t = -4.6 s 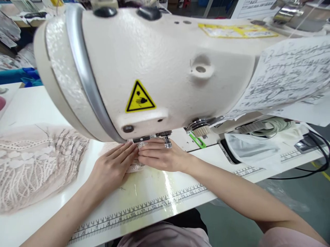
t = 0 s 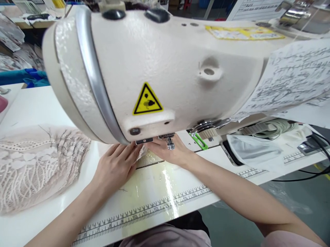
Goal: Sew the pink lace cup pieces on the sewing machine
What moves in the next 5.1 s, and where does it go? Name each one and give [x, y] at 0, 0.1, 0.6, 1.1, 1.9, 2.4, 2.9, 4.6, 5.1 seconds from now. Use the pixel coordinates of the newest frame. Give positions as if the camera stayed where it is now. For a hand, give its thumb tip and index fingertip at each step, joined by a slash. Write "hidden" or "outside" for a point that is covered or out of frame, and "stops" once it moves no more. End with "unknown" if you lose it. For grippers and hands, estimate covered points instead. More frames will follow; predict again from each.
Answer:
pink lace cup piece: [141, 152] [141, 152] [134, 153] [136, 150] [141, 153] [142, 149] [108, 148] [104, 147] [103, 147]
left hand: [137, 157]/[143, 145] [136, 158]/[143, 146] [132, 157]/[136, 147] [134, 157]/[137, 146] [137, 157]/[139, 143] [137, 155]/[142, 143] [137, 156]/[143, 145] [134, 154]/[138, 142] [133, 154]/[136, 141]
right hand: [152, 141]/[143, 142] [153, 140]/[143, 141] [144, 149]/[140, 152] [142, 150]/[140, 153] [154, 145]/[146, 147] unknown

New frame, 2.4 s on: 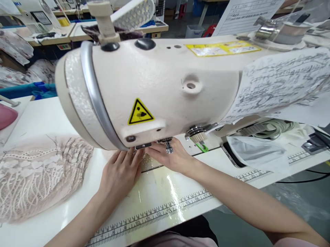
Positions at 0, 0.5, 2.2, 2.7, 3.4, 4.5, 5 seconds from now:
pink lace cup piece: [143, 154] [110, 154] [107, 153] [106, 153] [115, 144] [115, 144] hidden
pink lace cup piece: [41, 176] [41, 176] [41, 176] [41, 176] [41, 176] [138, 179] [138, 175]
left hand: [139, 160]/[143, 148] [138, 161]/[144, 149] [136, 159]/[139, 147] [135, 159]/[138, 146] [98, 156]/[94, 137] [143, 182]/[147, 169] [143, 166]/[147, 149]

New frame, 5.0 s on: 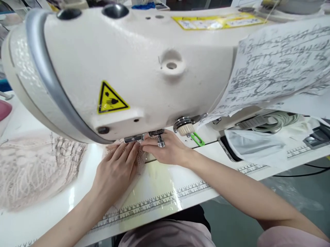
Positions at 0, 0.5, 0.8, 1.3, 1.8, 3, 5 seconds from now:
pink lace cup piece: [134, 168] [135, 166] [135, 165] [133, 161] [118, 160] [135, 162] [137, 155]
left hand: [136, 159]/[140, 143] [132, 155]/[137, 141] [132, 155]/[136, 141] [131, 154]/[136, 140] [103, 200]/[111, 190] [129, 160]/[137, 144] [131, 155]/[136, 143]
right hand: [150, 143]/[144, 149] [147, 142]/[142, 147] [148, 142]/[143, 148] [146, 141]/[142, 146] [145, 154]/[140, 159] [142, 151]/[138, 158] [147, 143]/[144, 148]

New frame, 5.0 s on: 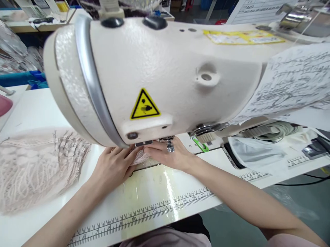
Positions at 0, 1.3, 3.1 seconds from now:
pink lace cup piece: [139, 158] [134, 157] [141, 151]
right hand: [153, 147]/[149, 152] [146, 153]/[141, 157] [154, 143]/[146, 145]

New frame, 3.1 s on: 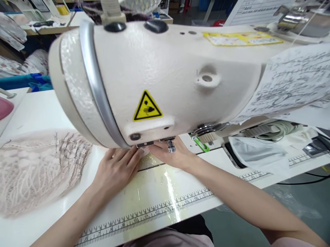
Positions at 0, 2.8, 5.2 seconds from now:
pink lace cup piece: [142, 152] [133, 167] [136, 155]
left hand: [138, 159]/[142, 150] [133, 167]/[142, 146] [134, 157]/[137, 152]
right hand: [155, 143]/[147, 145] [140, 170]/[141, 169] [149, 151]/[142, 154]

